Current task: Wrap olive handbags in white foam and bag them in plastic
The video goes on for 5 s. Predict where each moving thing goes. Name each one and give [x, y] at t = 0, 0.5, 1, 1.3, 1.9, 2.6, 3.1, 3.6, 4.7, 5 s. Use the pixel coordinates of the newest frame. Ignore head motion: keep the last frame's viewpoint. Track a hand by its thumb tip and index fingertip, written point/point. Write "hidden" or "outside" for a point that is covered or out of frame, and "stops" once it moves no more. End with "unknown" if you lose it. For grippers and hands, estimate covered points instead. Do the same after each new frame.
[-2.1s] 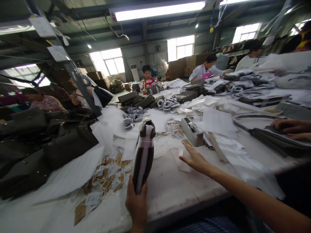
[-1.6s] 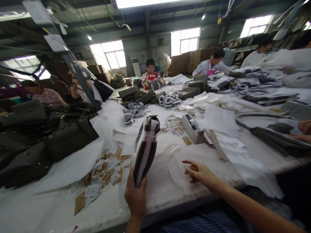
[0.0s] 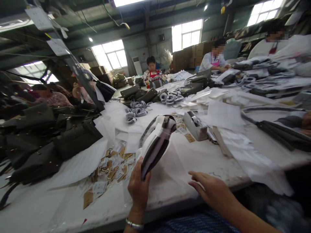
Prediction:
olive handbag with foam wrapping: [156, 148] [157, 145] [195, 162] [199, 174] [198, 171] [197, 169] [198, 166] [202, 169] [196, 162] [195, 160]
narrow white foam strip: [179, 165] [181, 178] [178, 163] [176, 154] [172, 148] [172, 146] [183, 162] [195, 192] [187, 182] [189, 186]
left hand: [145, 170]/[140, 159] [145, 170]/[137, 159] [172, 184]/[175, 175] [190, 197]/[197, 189] [194, 194]/[199, 186] [195, 194]/[199, 186] [192, 194]/[197, 185] [188, 193]/[190, 182] [178, 176]/[184, 168] [179, 178]/[185, 169]
right hand: [188, 184]/[185, 176] [182, 177]/[178, 166] [221, 183]/[213, 179] [191, 147]/[187, 145] [171, 146]/[173, 145] [170, 142]/[171, 143] [186, 171]/[181, 171] [207, 205]/[197, 202] [173, 151]/[172, 153] [201, 187]/[191, 179]

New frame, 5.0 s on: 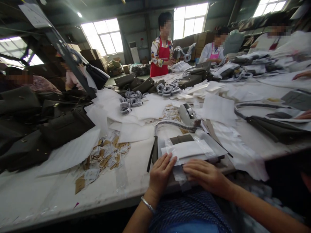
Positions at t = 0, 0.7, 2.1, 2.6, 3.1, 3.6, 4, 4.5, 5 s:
narrow white foam strip: [179, 173] [180, 180] [182, 187] [184, 191] [183, 191] [175, 160] [173, 160] [175, 161] [175, 161]
right hand: [189, 174]/[181, 167] [189, 196]/[180, 196] [186, 178]/[178, 175] [187, 187]/[179, 185] [188, 191]/[182, 195] [175, 153]/[175, 156] [172, 152]/[175, 153] [189, 117]/[188, 117] [190, 108]/[190, 111]

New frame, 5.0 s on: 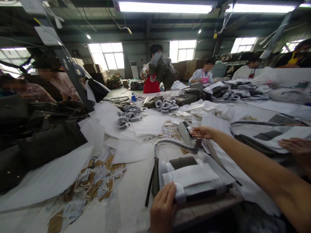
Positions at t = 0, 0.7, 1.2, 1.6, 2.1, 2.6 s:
right hand: [190, 127]/[190, 130] [204, 147]/[207, 149] [205, 171]/[201, 172] [180, 189]/[181, 188] [176, 182]/[174, 181] [174, 182]/[171, 173]

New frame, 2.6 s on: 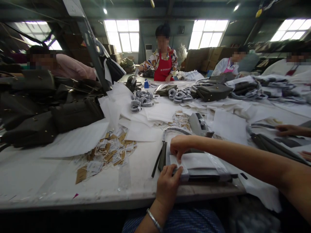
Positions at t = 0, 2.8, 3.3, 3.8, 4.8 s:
olive handbag with foam wrapping: [195, 163] [185, 156] [185, 150] [185, 144] [199, 157]
coiled wrapped shoulder strap: hidden [137, 103] [136, 101] [155, 107] [213, 136]
left hand: [179, 174]/[182, 168] [143, 147]/[159, 143] [143, 107]/[141, 105] [155, 112]/[152, 116] [198, 130]/[189, 141]
right hand: [180, 163]/[178, 156] [182, 170]/[181, 149] unknown

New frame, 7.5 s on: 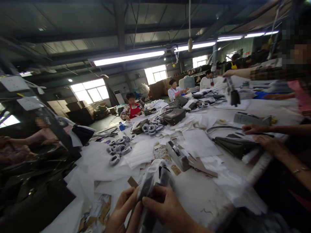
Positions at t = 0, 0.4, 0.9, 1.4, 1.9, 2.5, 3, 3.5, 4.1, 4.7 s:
olive handbag with foam wrapping: [156, 188] [144, 222] [147, 218] [152, 193] [150, 192] [145, 210] [148, 202] [148, 202] [145, 200] [146, 207]
coiled wrapped shoulder strap: hidden hidden hidden hidden hidden [128, 217] [130, 209] [130, 212] [136, 203] [137, 190]
grey-brown paper band: [135, 184] [125, 196] [135, 202] [135, 204] [132, 204] [129, 204] [132, 198] [131, 198] [132, 199] [137, 199]
left hand: [143, 203]/[144, 188] [139, 200]/[119, 180] [142, 201]/[140, 190] [141, 205]/[142, 193] [136, 215]/[135, 193] [135, 208]/[130, 195] [136, 202]/[128, 195] [137, 201]/[130, 194] [142, 199]/[136, 190] [142, 207]/[138, 196]
right hand: [144, 201]/[140, 196] [143, 200]/[140, 197] [146, 206]/[147, 190] [144, 194]/[146, 189] [141, 201]/[147, 201] [153, 188]/[154, 196] [177, 149]/[179, 153] [184, 161]/[188, 166] [147, 200]/[149, 208] [153, 199]/[148, 207]

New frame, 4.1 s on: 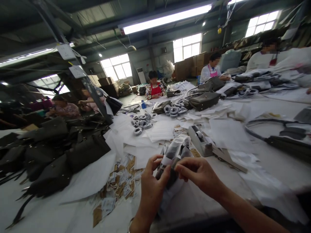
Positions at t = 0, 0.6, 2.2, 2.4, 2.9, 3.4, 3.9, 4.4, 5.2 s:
olive handbag with foam wrapping: [173, 167] [172, 173] [173, 175] [170, 178] [170, 175] [169, 184] [169, 184] [169, 184] [170, 174]
coiled wrapped shoulder strap: [163, 167] [163, 158] [168, 163] hidden hidden hidden hidden hidden hidden
grey-brown paper band: [167, 162] [169, 165] [175, 167] [173, 163] [171, 163] hidden hidden hidden [171, 160]
brown hang tag with string: hidden hidden hidden [128, 181] [120, 167] [142, 155] [161, 150] [174, 152] [163, 187]
left hand: [169, 166]/[163, 158] [167, 171]/[164, 162] [145, 169]/[146, 163] [132, 174]/[131, 176] [123, 158]/[124, 162] [140, 137]/[142, 140] [157, 128]/[159, 131] [171, 136]/[174, 130] [162, 192]/[163, 188]
right hand: [176, 167]/[176, 174] [178, 169]/[173, 173] [175, 168]/[178, 174] [180, 167]/[178, 170] [182, 172]/[178, 168] [144, 160]/[144, 133] [164, 157]/[153, 149] [180, 158]/[173, 152] [165, 184]/[162, 187]

